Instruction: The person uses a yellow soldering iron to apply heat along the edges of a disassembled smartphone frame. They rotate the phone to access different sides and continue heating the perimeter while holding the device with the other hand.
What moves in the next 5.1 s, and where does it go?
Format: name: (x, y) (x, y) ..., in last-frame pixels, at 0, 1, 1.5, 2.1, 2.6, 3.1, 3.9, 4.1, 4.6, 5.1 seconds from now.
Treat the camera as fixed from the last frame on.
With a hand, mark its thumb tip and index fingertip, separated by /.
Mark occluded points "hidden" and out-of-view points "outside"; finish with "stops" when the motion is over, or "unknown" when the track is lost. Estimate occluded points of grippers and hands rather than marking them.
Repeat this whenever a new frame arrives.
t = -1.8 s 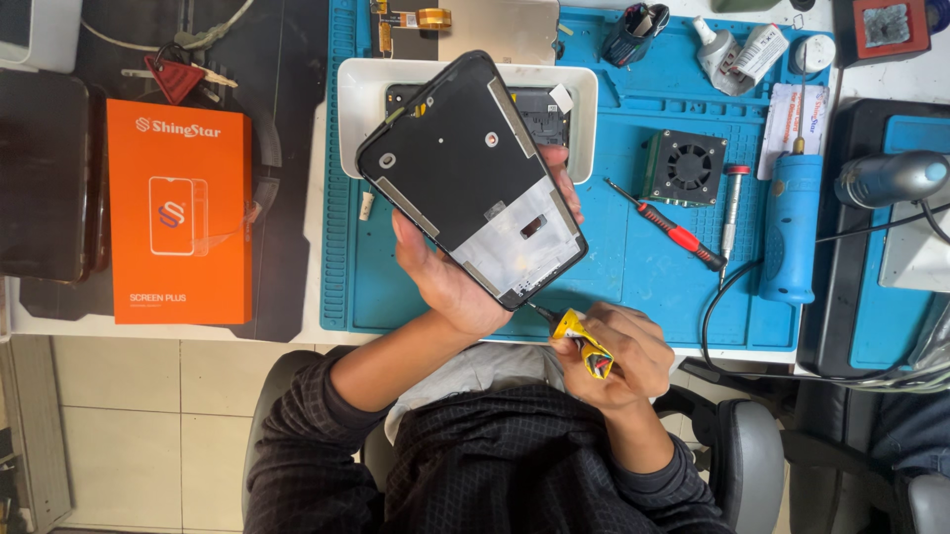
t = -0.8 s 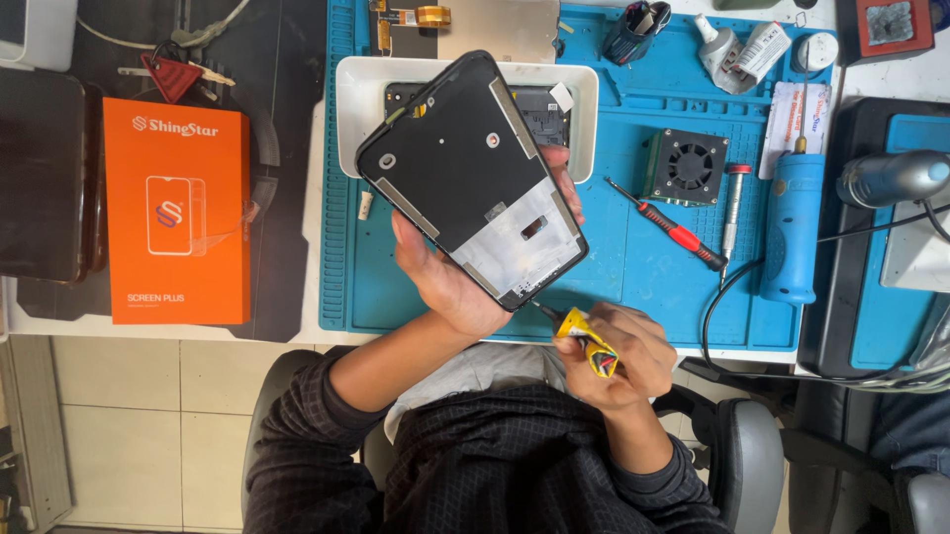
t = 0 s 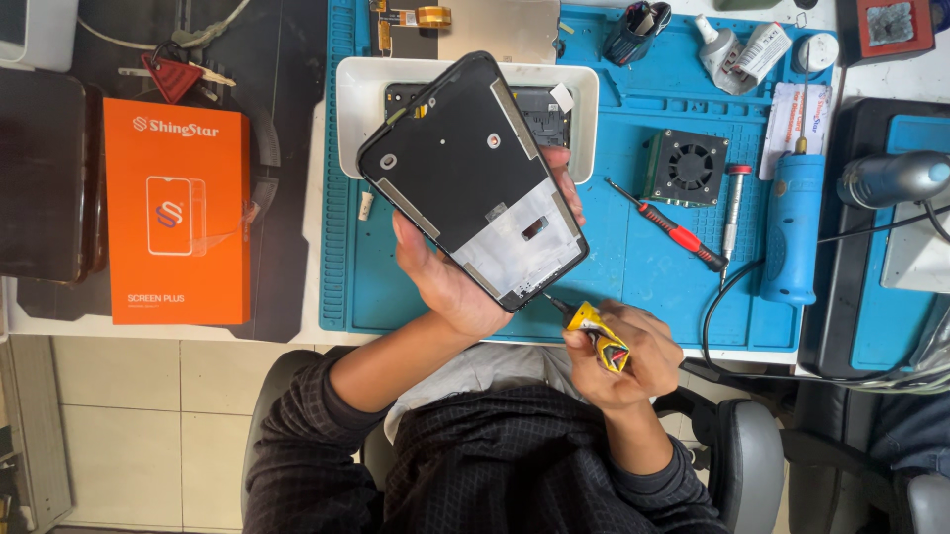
black and silver phone frame: (473, 181) (475, 181) (494, 180) (499, 197) stops
yellow glue tube with black nozzle: (595, 329) (617, 319) (642, 297) (602, 319) stops
left hand: (379, 223)/(532, 153) (383, 220)/(532, 154) (425, 240)/(528, 140) (430, 263)/(533, 149) stops
right hand: (562, 324)/(599, 313) (591, 316)/(622, 306) (611, 298)/(640, 279) (577, 310)/(613, 298) (579, 308)/(616, 298) stops

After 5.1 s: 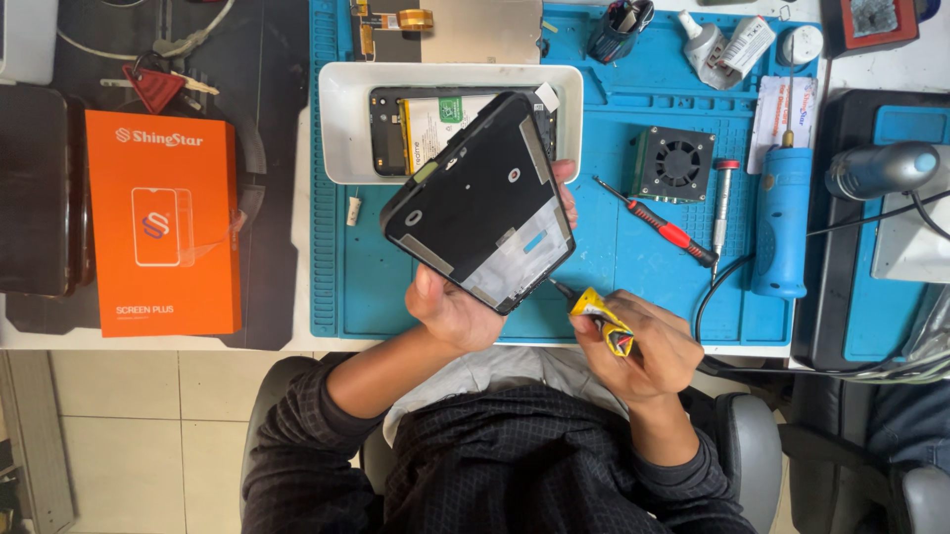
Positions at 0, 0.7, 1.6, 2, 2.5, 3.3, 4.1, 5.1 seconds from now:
yellow glue tube with black nozzle: (598, 317) (604, 314) (604, 313) (610, 308) (612, 308) (613, 306) (623, 301) (614, 311)
right hand: (575, 306)/(610, 300) (577, 302)/(614, 297) (578, 302)/(616, 294) (583, 299)/(619, 293) (584, 299)/(621, 293) (585, 297)/(622, 291) (588, 296)/(630, 287) (582, 300)/(620, 292)

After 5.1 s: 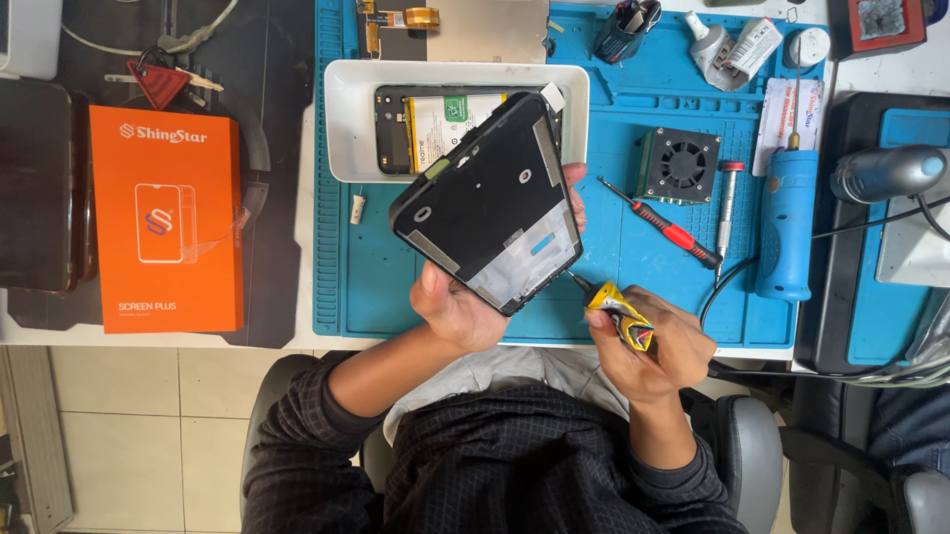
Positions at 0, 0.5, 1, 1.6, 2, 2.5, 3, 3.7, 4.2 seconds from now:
black and silver phone frame: (488, 205) (489, 203) (489, 202) (489, 203) (493, 166) (540, 160) (597, 160) stops
yellow glue tube with black nozzle: (617, 313) (614, 315) (609, 317) (581, 333) (686, 315) (720, 288) (650, 316) (607, 326) (604, 326)
left hand: (421, 268)/(534, 153) (420, 267)/(531, 152) (418, 265)/(533, 152) (415, 265)/(531, 158) (406, 176)/(543, 140) (468, 150)/(580, 151) (538, 175)/(605, 185) (541, 189)/(606, 197) (542, 190)/(603, 197)
right hand: (586, 301)/(624, 294) (585, 301)/(624, 297) (580, 307)/(617, 300) (558, 331)/(592, 316) (669, 333)/(669, 310) (681, 287)/(710, 271) (619, 309)/(641, 285) (591, 312)/(615, 305) (587, 313)/(612, 307)

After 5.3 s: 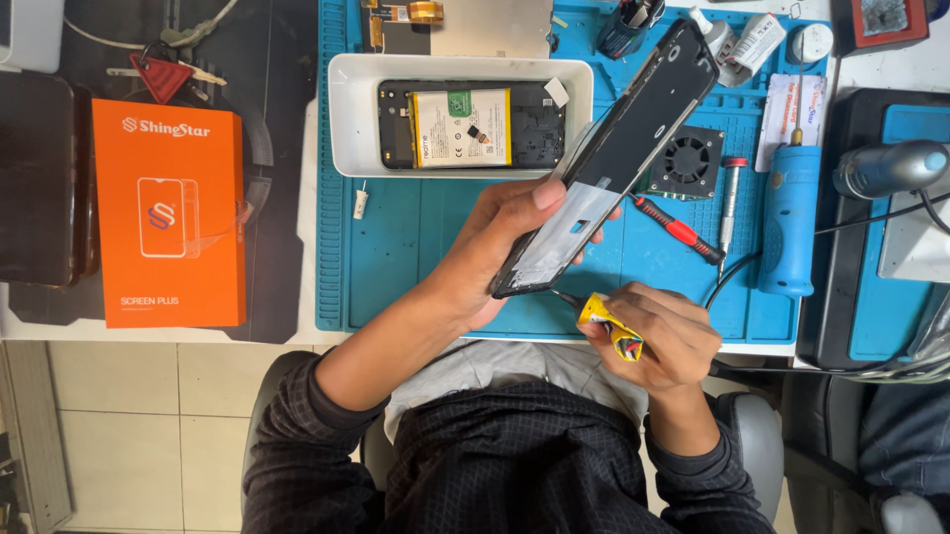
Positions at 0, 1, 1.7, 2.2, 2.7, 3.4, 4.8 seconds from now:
black and silver phone frame: (604, 165) (603, 163) (604, 160) (603, 164) (603, 164) (602, 165) (635, 227)
yellow glue tube with black nozzle: (607, 322) (607, 320) (612, 318) (611, 318) (612, 317) (634, 309) (806, 165)
left hand: (549, 190)/(603, 197) (547, 189)/(603, 197) (547, 188)/(604, 196) (546, 187)/(603, 199) (546, 187)/(606, 198) (548, 188)/(605, 201) (516, 170)/(637, 148)
right hand: (586, 309)/(614, 301) (584, 307)/(615, 300) (586, 305)/(618, 299) (590, 304)/(620, 298) (588, 305)/(618, 298) (608, 301)/(640, 291) (831, 177)/(785, 169)

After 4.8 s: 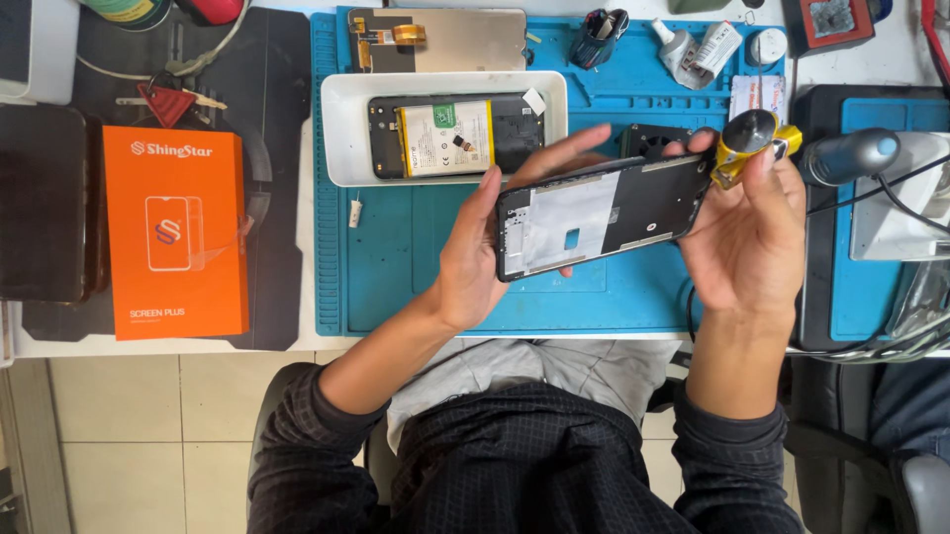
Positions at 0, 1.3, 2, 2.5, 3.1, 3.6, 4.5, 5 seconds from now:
black and silver phone frame: (601, 212) (583, 154) (604, 161) stops
yellow glue tube with black nozzle: (751, 144) (583, 302) (570, 298) (573, 293) (567, 298) (575, 292) stops
left hand: (481, 163)/(595, 139) (463, 203)/(555, 163) (486, 213)/(576, 173) stops
right hand: (774, 152)/(734, 150) (564, 296)/(590, 275) (549, 288)/(575, 276) (550, 284)/(576, 275) (549, 286)/(571, 276) (552, 282)/(577, 273) (556, 278)/(582, 272) (560, 276)/(584, 270)

